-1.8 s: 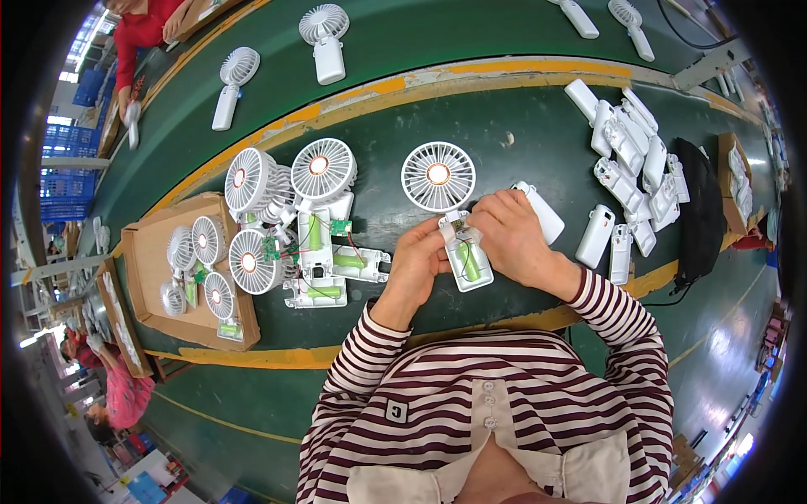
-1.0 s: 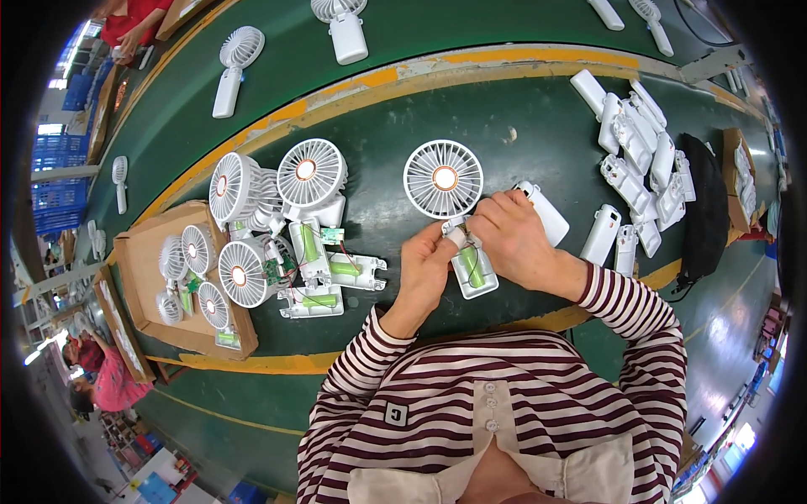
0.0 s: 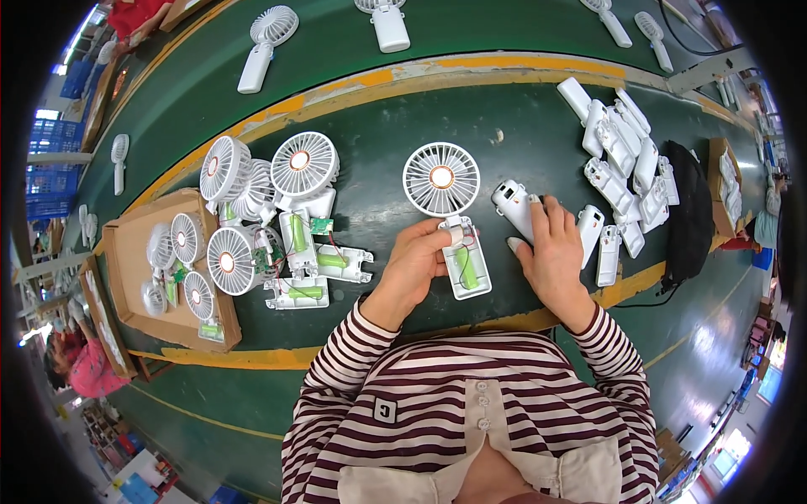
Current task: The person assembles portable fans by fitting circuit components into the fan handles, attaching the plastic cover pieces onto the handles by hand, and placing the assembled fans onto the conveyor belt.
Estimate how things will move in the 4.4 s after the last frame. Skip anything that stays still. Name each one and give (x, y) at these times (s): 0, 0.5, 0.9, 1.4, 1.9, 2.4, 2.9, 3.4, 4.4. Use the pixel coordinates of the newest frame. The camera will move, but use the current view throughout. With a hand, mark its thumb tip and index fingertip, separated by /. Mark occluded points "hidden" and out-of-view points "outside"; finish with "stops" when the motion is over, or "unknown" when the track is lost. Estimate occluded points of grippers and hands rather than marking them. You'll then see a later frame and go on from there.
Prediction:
white portable fan: (451, 213) (466, 215) (461, 215) (456, 214) (460, 214) (464, 208) (468, 209) (471, 208) (365, 79)
white plastic handle cover: (516, 209) (526, 226) (482, 259) (475, 250) (478, 251) (480, 254) (480, 256) (485, 252) (412, 107)
left hand: (454, 230)/(468, 227) (463, 222)/(477, 225) (445, 206)/(476, 216) (447, 206)/(475, 212) (469, 216)/(482, 221) (466, 217)/(476, 219) (465, 220)/(474, 217) (473, 225)/(481, 213) (444, 240)/(442, 216)
right hand: (522, 245)/(536, 203) (525, 251)/(546, 209) (489, 293)/(501, 242) (485, 277)/(495, 238) (480, 271)/(495, 238) (480, 268)/(501, 239) (472, 257)/(466, 261) (463, 257)/(464, 243) (429, 126)/(425, 93)

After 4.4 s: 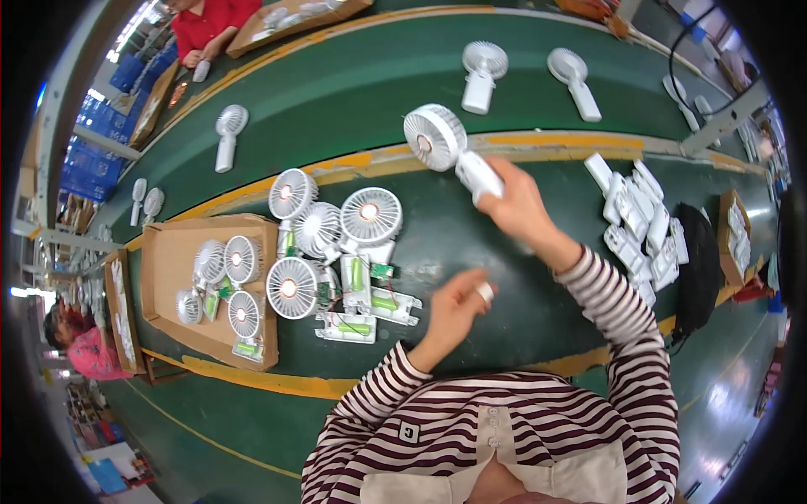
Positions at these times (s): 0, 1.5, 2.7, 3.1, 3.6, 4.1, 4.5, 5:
white portable fan: (454, 154) (590, 106) stops
white plastic handle cover: (480, 179) (598, 113) stops
white portable fan: (366, 244) (547, 252) (526, 291) (509, 275) (482, 262) (495, 268) (495, 275) (491, 261)
left hand: (486, 292)/(486, 272) (468, 298)/(503, 258) (492, 273)/(500, 276) (515, 303)/(514, 287) (490, 271)/(494, 277) (489, 284)/(501, 282) (492, 288)/(502, 290) (479, 270)/(497, 267)
right hand: (485, 193)/(483, 164) (584, 240)/(591, 208) (561, 259)/(549, 236) (527, 211)/(515, 219) (528, 228)/(528, 212) (509, 294)/(509, 275) (514, 303)/(512, 282) (508, 309)/(508, 301)

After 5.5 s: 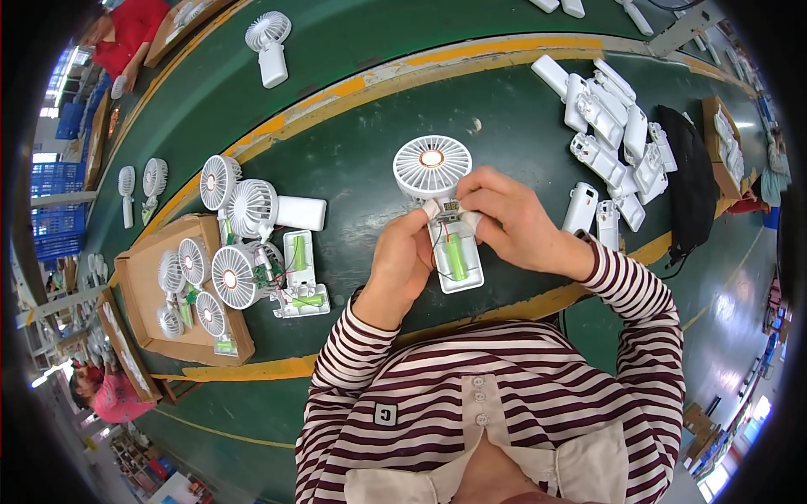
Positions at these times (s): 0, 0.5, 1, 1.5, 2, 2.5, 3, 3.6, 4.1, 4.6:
white portable fan: (443, 204) (443, 205) (445, 207) (445, 211) (446, 213) (431, 202) (401, 187) (416, 192) (418, 205) (423, 203)
left hand: (427, 207)/(447, 201) (428, 206)/(455, 199) (432, 207)/(453, 204) (452, 233)/(459, 223) (451, 233)/(461, 227) (445, 215)/(451, 207) (416, 197)/(415, 181) (432, 210)/(435, 198) (427, 220)/(436, 211) (436, 215)/(445, 208)
right hand: (477, 220)/(468, 209) (479, 218)/(469, 211) (481, 225)/(470, 218) (472, 243)/(470, 232) (474, 237)/(475, 231) (472, 220)/(467, 210) (456, 223)/(465, 191) (464, 233)/(455, 193) (628, 138)/(645, 136) (635, 144)/(644, 118)

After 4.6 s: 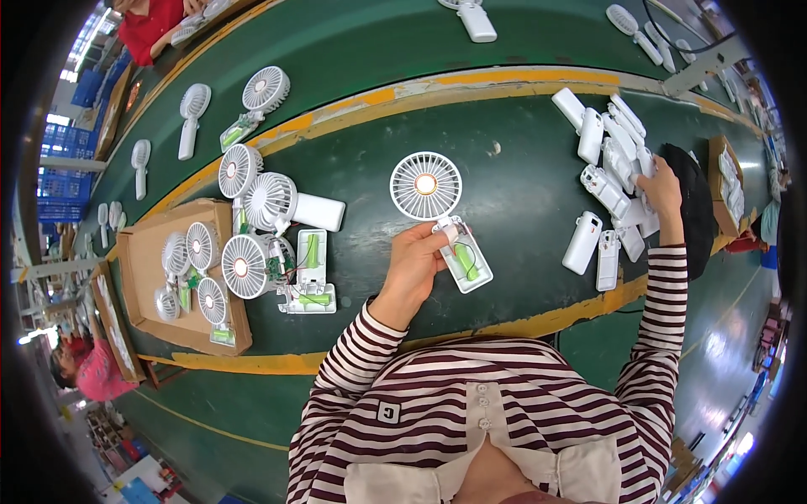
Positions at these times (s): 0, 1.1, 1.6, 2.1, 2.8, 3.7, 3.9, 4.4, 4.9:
white plastic handle cover: (647, 168) (477, 242) (456, 244) (473, 237) (455, 237) (457, 240) (458, 241) (456, 244) (455, 252)
left hand: (450, 229)/(458, 223) (446, 220)/(459, 219) (455, 226)/(464, 218) (424, 209)/(456, 209) (422, 207)/(453, 204) (425, 207)/(453, 213) (435, 210)/(458, 218) (452, 214)/(462, 214) (442, 229)/(453, 211)
right hand: (641, 179)/(652, 155) (483, 264)/(487, 220) (457, 263)/(465, 223) (482, 254)/(486, 213) (459, 256)/(472, 231) (462, 261)/(470, 229) (463, 261)/(470, 228) (459, 259)/(466, 230) (449, 267)/(451, 248)

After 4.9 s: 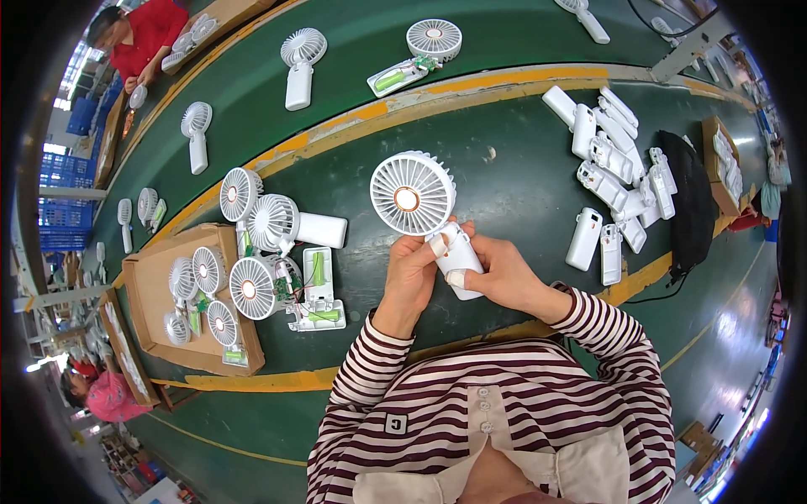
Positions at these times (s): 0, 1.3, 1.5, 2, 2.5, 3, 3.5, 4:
white portable fan: (429, 222) (439, 225) (436, 226) (443, 229) (441, 227) (440, 226) (388, 117) (394, 39)
white plastic handle cover: (458, 260) (466, 262) (466, 264) (468, 270) (466, 264) (465, 263) (408, 150) (401, 57)
white fan with open handle: (419, 55) (419, 55) (419, 55) (419, 55) (419, 55) (419, 55) (419, 55) (578, 51)
left hand: (444, 238)/(453, 219) (450, 232)/(456, 226) (453, 238)/(463, 224) (462, 241)/(469, 230) (458, 248)/(461, 229) (464, 246)/(467, 229) (411, 132)/(415, 119) (388, 63)/(365, 56)
right hand: (453, 275)/(454, 256) (464, 295)/(483, 248) (460, 279)/(471, 258) (458, 277)/(454, 268) (461, 267)/(453, 257) (460, 267)/(452, 254) (500, 245)/(490, 229) (587, 41)/(593, 46)

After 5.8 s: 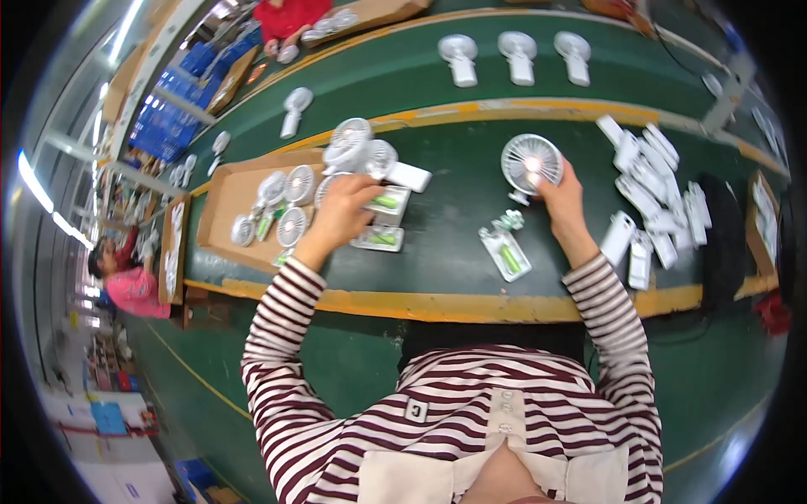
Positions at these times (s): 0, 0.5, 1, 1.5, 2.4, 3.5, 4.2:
white fan with open handle: (521, 199) (527, 194) (535, 192) (516, 199) (487, 161) (495, 160) (496, 163)
left hand: (366, 212)/(382, 188) (507, 245)/(468, 216) (511, 244)/(521, 234) (505, 237)/(510, 222) (488, 197)/(498, 203) (495, 207)/(508, 207) (494, 200)/(511, 202)
right hand: (534, 177)/(547, 153) (533, 175)/(535, 153) (546, 165)/(518, 157) (523, 186)/(522, 171) (513, 227)/(515, 201) (518, 231)/(517, 225) (530, 210)/(524, 203)

